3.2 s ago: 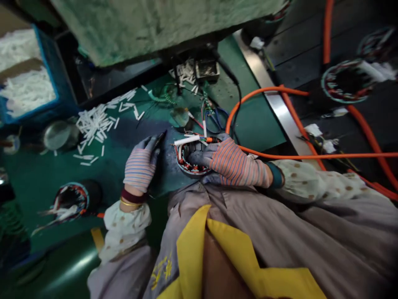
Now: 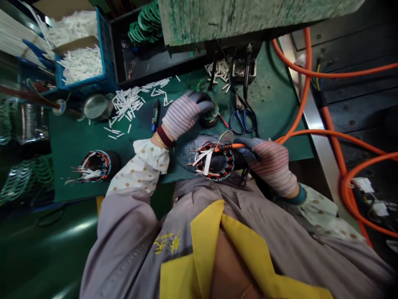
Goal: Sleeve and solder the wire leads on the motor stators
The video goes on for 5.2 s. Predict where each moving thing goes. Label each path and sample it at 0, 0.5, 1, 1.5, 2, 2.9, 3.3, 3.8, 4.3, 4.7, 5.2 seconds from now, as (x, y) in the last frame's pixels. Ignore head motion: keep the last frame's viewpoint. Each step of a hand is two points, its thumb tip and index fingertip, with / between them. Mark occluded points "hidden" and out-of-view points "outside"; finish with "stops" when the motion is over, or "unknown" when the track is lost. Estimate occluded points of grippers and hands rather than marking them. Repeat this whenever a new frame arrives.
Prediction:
motor stator with orange cable: (215, 161) (219, 163) (218, 163) (218, 163) (218, 163) (218, 163) (216, 163) (207, 150) stops
black soldering iron: (247, 71) (247, 71) (247, 71) (247, 71) (247, 71) (247, 71) (247, 71) (247, 71) (247, 71) (247, 71) (242, 93)
small red-handled brush: (223, 121) (223, 121) (223, 121) (223, 121) (223, 121) (223, 121) (223, 121) (224, 126) (224, 131) (230, 112) (233, 115)
short white insulating sleeve: hidden hidden hidden (199, 120) (205, 123) (208, 133) hidden hidden hidden hidden hidden
left hand: (195, 109)/(207, 107) (220, 147)/(215, 150) (191, 112)/(203, 119) (209, 119)/(200, 119) (222, 122)/(206, 125) (226, 130)/(207, 135) (218, 149)/(215, 146) (202, 108)/(204, 104) (204, 108)/(204, 105) (207, 136)/(210, 128) (217, 126)/(209, 131)
right hand: (242, 148)/(234, 141) (238, 156)/(232, 145) (213, 138)/(212, 139) (208, 134)/(210, 137) (211, 140)/(213, 144) (210, 143)/(207, 143) (215, 173)/(217, 144) unknown

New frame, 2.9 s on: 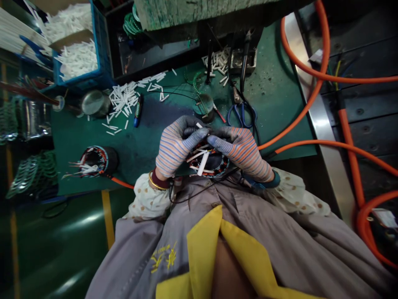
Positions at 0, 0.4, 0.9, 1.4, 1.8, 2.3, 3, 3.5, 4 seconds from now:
motor stator with orange cable: (211, 161) (211, 158) (203, 145) stops
black soldering iron: (246, 54) (246, 54) (246, 54) (246, 54) (246, 54) (239, 81) (229, 119) (231, 134) (233, 145)
small red-handled brush: (220, 115) (220, 115) (220, 120) (221, 125) (227, 105) (230, 109) stops
left hand: (218, 123)/(200, 129) (213, 144)/(211, 141) (198, 101)/(200, 97) (199, 101)/(200, 98) (201, 130)/(205, 122) (210, 119)/(204, 125) (216, 110)/(204, 124) (205, 118)/(199, 118) (205, 117)/(198, 119)
right hand: (202, 137)/(202, 138) (211, 169)/(214, 139) unknown

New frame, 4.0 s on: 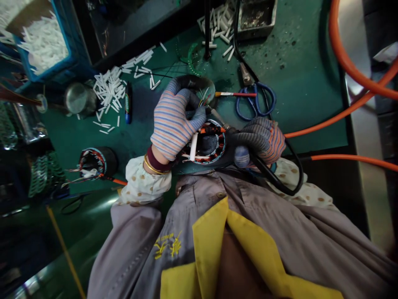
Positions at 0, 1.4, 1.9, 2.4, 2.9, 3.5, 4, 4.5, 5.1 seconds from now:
black soldering iron: (239, 140) hidden (238, 139) (222, 110) (239, 129) (238, 137) (237, 133) (238, 130) (220, 105)
left hand: (205, 109)/(196, 112) (206, 102)/(196, 108) (205, 107)/(195, 109) (203, 108)/(197, 107) (207, 101)/(194, 105) (204, 103)/(192, 107) (200, 100)/(192, 104) (196, 101)/(191, 103) (197, 96)/(192, 102)

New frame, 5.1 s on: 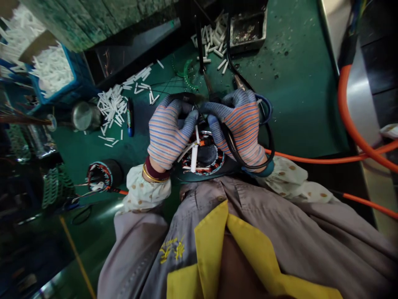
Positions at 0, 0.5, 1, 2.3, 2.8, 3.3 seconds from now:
black soldering iron: (218, 116) (235, 141) (237, 137) (318, 41) (271, 23) (271, 23)
blue and black marker pen: (131, 117) (131, 117) (131, 117) (131, 117) (131, 117) (148, 135)
curved green circuit board: (188, 75) (188, 75) (188, 75) (188, 75) (198, 104) (199, 93)
left hand: (195, 111)/(191, 115) (193, 113)/(186, 116) (195, 112)/(189, 118) (191, 110)/(188, 112) (182, 116)/(175, 115) (155, 134)/(151, 125)
right hand: (206, 123)/(202, 110) (224, 144)/(216, 142) (217, 147)/(212, 143) (278, 78)/(266, 49) (207, 126)/(208, 114) (217, 164)/(197, 163)

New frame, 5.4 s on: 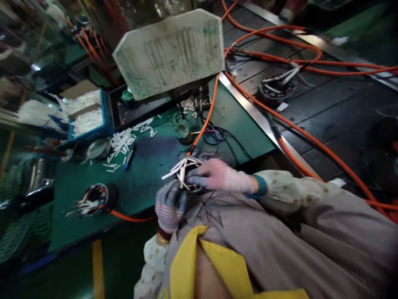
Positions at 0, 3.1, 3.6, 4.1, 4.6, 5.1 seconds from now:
motor stator with orange cable: (190, 174) (109, 191) stops
motor stator with orange cable: hidden hidden (250, 149) (200, 165) stops
left hand: (180, 190)/(178, 180) (144, 166)/(150, 167) unknown

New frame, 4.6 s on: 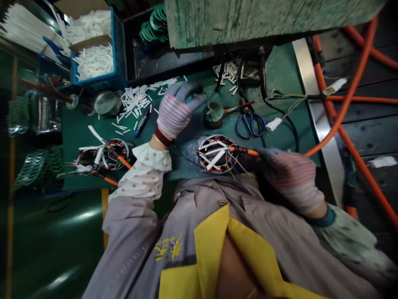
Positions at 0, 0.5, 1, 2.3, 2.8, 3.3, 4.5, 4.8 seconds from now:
black soldering iron: (262, 66) (262, 66) (262, 66) (262, 66) (262, 66) (262, 66) (276, 79) (279, 82)
short white insulating sleeve: hidden hidden hidden (207, 117) (217, 124) hidden hidden hidden
left hand: (197, 102)/(204, 99) (222, 148)/(223, 134) (209, 110)/(215, 114) (221, 111)/(210, 118) (239, 131)/(217, 129) (210, 131)/(208, 121) (223, 141)/(225, 138) (223, 124)/(212, 127)
right hand: (262, 156)/(254, 152) (237, 147)/(231, 142) (216, 131)/(213, 134) (219, 124)/(216, 137) (224, 142)/(212, 141) (236, 111)/(230, 108) unknown

